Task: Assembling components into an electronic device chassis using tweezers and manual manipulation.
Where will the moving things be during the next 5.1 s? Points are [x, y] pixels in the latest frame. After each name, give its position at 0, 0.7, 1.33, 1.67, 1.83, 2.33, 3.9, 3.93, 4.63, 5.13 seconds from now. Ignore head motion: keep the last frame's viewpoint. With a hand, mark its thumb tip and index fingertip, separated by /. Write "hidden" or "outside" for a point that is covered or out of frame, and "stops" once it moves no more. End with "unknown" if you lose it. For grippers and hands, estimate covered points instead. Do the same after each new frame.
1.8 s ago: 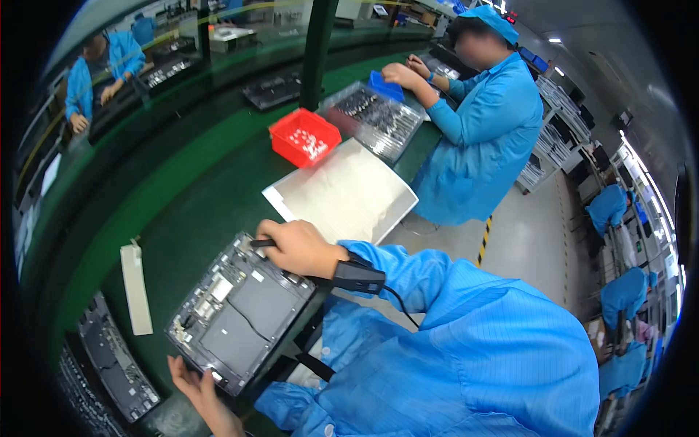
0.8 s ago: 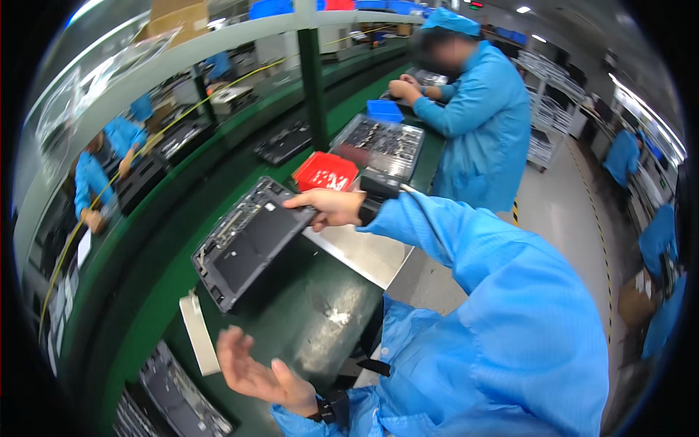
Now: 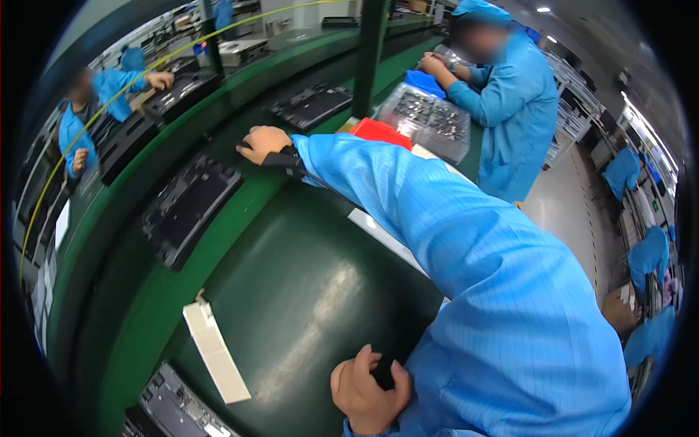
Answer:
dark gray laptop chassis: [312, 105] [296, 120] [293, 116] [293, 116] [283, 120] [274, 105] [341, 357] stops
black tweezers: hidden hidden hidden hidden hidden hidden [313, 297] [308, 307] [243, 270] [214, 249]
left hand: [393, 363]/[371, 345] [294, 353]/[269, 343] [250, 355]/[234, 345] [231, 367]/[219, 351] [218, 383]/[208, 363] unknown
right hand: [243, 146]/[248, 139] [327, 98]/[329, 94] [312, 91]/[313, 94] [309, 107]/[315, 105] [298, 109]/[303, 108] [310, 72]/[303, 78] [309, 308]/[318, 322] [307, 323]/[316, 332] [300, 347]/[291, 338] [204, 266]/[202, 260]

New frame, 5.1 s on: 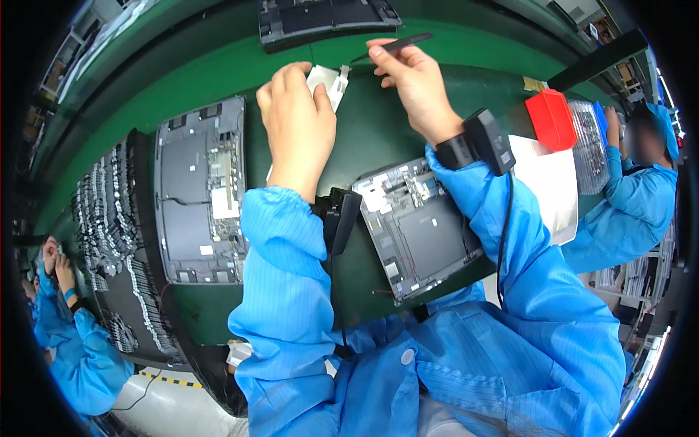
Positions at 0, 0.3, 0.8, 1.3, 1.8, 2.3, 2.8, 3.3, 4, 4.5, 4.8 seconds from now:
black tweezers: [393, 47] [385, 48] [386, 50] [389, 49] [385, 51] [388, 47] [480, 66] [445, 165] [411, 156] hidden hidden
small silver tape strip: [343, 80] [343, 80] [343, 80] [343, 80] [343, 81] [345, 78] [419, 111] [407, 245] [372, 207] stops
left hand: [316, 87]/[307, 65] [322, 77]/[317, 61] [337, 84]/[307, 69] [337, 89]/[308, 73] [337, 88]/[309, 74] [336, 86]/[311, 71] [334, 61]/[321, 47] [390, 270]/[401, 253] [376, 231]/[377, 220] stops
right hand: [373, 50]/[369, 46] [365, 57]/[369, 49] [366, 59]/[370, 52] [369, 57]/[373, 51] [365, 61]/[370, 52] [367, 56]/[371, 49] [466, 72]/[454, 62] [440, 178]/[429, 154] [389, 184]/[392, 146] unknown

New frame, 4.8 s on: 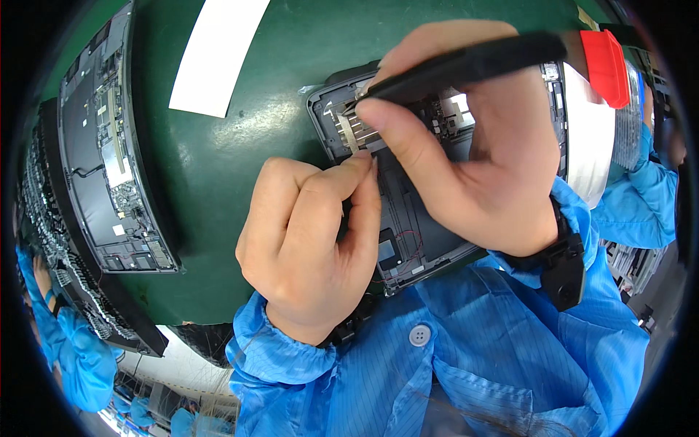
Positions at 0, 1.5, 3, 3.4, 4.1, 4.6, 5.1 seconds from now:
black tweezers: hidden [455, 139] [449, 146] [449, 150] [449, 154] [451, 147] [442, 142]
small silver tape strip: [348, 134] [349, 138] [330, 141] [325, 141] [325, 142] [327, 142] [336, 137]
left hand: [358, 173]/[358, 163] [355, 174]/[358, 168] [341, 178]/[343, 163] [340, 182]/[343, 164] [341, 185]/[343, 166] [345, 189]/[344, 164] [372, 232]/[346, 158]

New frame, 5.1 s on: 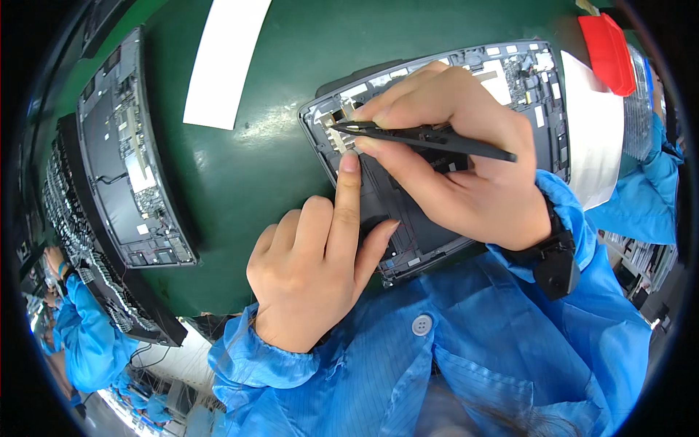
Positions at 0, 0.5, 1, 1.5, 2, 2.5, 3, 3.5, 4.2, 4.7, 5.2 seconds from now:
black tweezers: [424, 138] [643, 186] [626, 142] [584, 122] [586, 123] [587, 122] [586, 120] [588, 120] [622, 106] [467, 42] [432, 44]
small silver tape strip: [337, 139] hidden hidden hidden hidden hidden hidden hidden hidden hidden [346, 162]
small silver tape strip: hidden hidden hidden [544, 144] [544, 144] [544, 144] [544, 144] [546, 147] [583, 106] [366, 122] [352, 126]
left hand: [373, 225]/[344, 158] [344, 187]/[324, 131] [541, 272]/[562, 249] [539, 222]/[557, 182] [536, 208]/[548, 183] [538, 208]/[547, 185] [539, 208]/[548, 186] [540, 206]/[550, 188] [566, 259]/[593, 246] [378, 247]/[338, 199] [380, 240]/[312, 185]
right hand: [383, 142]/[387, 120] [629, 179]/[643, 170] [618, 149]/[619, 132] [572, 133]/[576, 113] [575, 134]/[579, 115] [578, 135]/[581, 114] [576, 132]/[579, 113] [579, 131]/[579, 113] [622, 108]/[611, 100] [462, 45]/[450, 29] [425, 52]/[422, 23]

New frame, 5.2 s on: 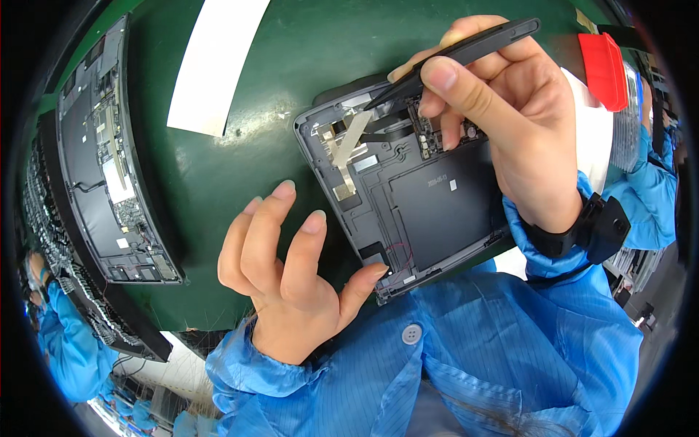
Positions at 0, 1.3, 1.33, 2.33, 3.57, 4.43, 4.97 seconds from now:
black tweezers: [451, 58] [457, 70] [456, 70] [455, 67] [468, 74] [461, 77] [453, 79]
left hand: [378, 258]/[311, 205] [374, 253]/[337, 193] [374, 251]/[339, 192] [363, 245]/[345, 187] [361, 249]/[335, 209] [366, 247]/[343, 177] [377, 242]/[350, 161]
right hand: [444, 67]/[441, 34] [443, 84]/[452, 35] [444, 86]/[454, 34] [424, 97]/[438, 40] [455, 89]/[467, 48] [440, 93]/[449, 51] [413, 100]/[431, 56]

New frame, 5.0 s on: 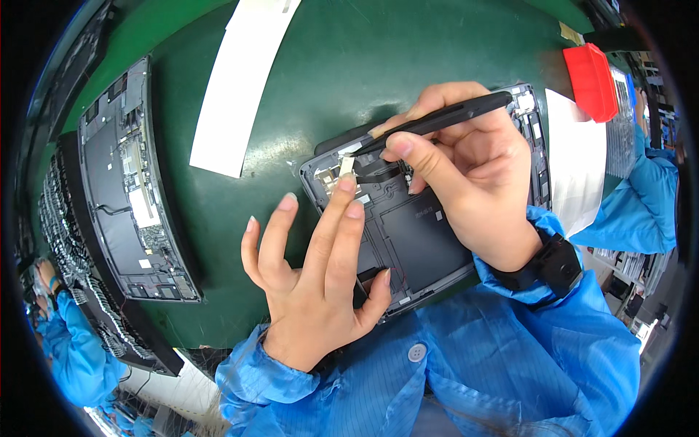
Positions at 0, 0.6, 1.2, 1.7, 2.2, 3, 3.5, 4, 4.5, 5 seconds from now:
black tweezers: [431, 122] [449, 104] [580, 218] [600, 189] [534, 120] [516, 111] [506, 99] [630, 101] [634, 125] [564, 125]
small silver tape strip: [346, 167] [348, 149] hidden hidden hidden hidden hidden hidden hidden hidden
left hand: [375, 268]/[347, 199] [384, 253]/[347, 171] [372, 217]/[321, 125] [394, 182]/[396, 103] [492, 110]/[495, 99] [485, 104]/[481, 97] [481, 106]/[478, 97] [495, 110]/[493, 104] [498, 109]/[497, 102] [501, 110]/[499, 104]
right hand: [397, 144]/[412, 102] [417, 120]/[437, 82] [575, 224]/[581, 199] [594, 193]/[587, 187] [523, 119]/[522, 105] [509, 115]/[512, 102] [502, 114]/[506, 110] [618, 99]/[619, 105] [606, 107]/[605, 92] [524, 125]/[524, 117]

